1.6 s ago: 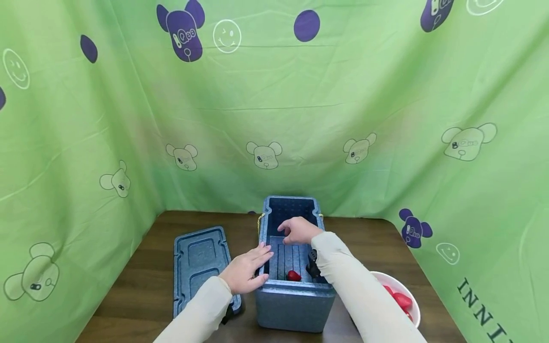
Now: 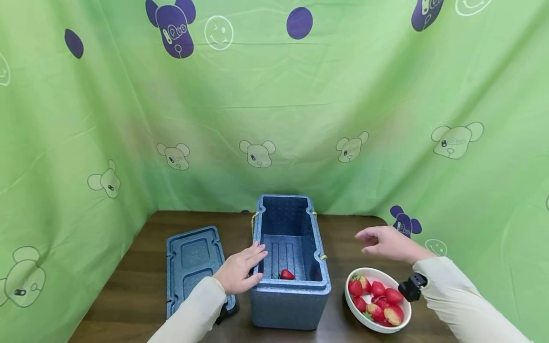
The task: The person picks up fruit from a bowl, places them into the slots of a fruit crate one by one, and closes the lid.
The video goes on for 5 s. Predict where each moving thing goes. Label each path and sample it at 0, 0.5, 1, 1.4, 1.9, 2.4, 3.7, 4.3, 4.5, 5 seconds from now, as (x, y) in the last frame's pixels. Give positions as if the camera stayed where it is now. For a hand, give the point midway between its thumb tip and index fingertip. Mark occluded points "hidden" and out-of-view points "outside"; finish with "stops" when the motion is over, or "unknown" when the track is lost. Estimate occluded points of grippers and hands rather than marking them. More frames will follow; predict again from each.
right hand: (372, 247) (382, 268) (374, 280) (373, 281) (370, 288) (366, 288) (366, 289) (365, 292) (365, 290) (369, 286)

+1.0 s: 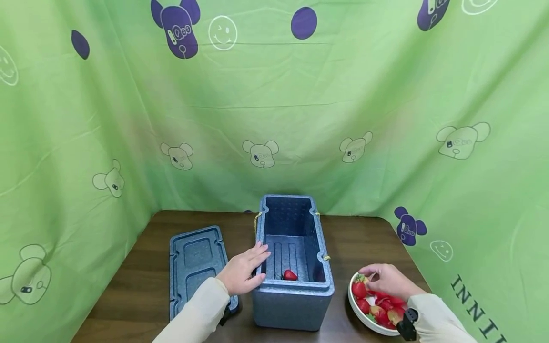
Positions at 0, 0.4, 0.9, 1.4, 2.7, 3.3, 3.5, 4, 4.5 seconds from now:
red strawberry: (359, 289) (359, 289) (359, 289) (359, 289) (359, 289) (359, 288) (358, 288) (361, 284) (368, 279)
right hand: (378, 281) (377, 283) (373, 289) (369, 290) (370, 291) (369, 293) (369, 292) (373, 288) (378, 281)

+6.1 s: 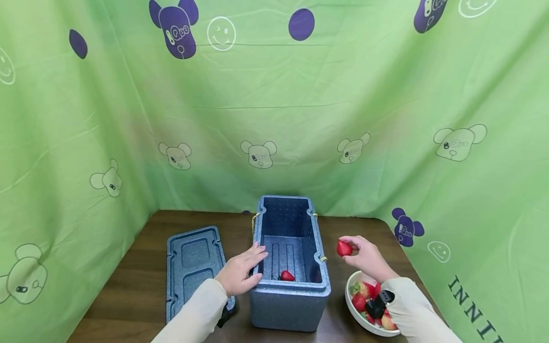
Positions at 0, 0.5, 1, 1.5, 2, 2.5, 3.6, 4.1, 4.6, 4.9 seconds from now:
red strawberry: (344, 249) (326, 237) (316, 227) (304, 221) (285, 224) (282, 225) (278, 240) stops
right hand: (356, 248) (338, 237) (328, 227) (317, 223) (298, 225) (294, 226) (290, 243) stops

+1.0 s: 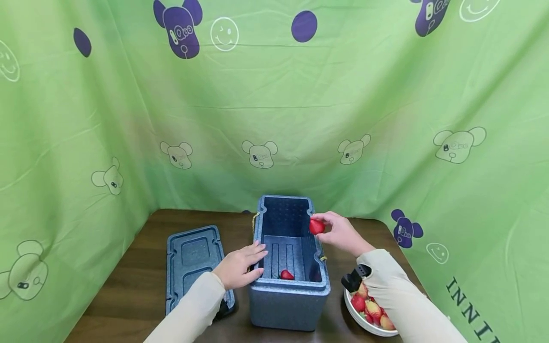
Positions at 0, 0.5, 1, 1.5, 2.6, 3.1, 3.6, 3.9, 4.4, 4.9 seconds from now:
red strawberry: (317, 227) (305, 221) (286, 223) (283, 224) (278, 240) (277, 244) (277, 244) (277, 243) (266, 268) (266, 268)
right hand: (329, 227) (317, 223) (298, 224) (294, 226) (290, 243) (289, 247) (288, 247) (288, 247) (289, 235) (303, 239)

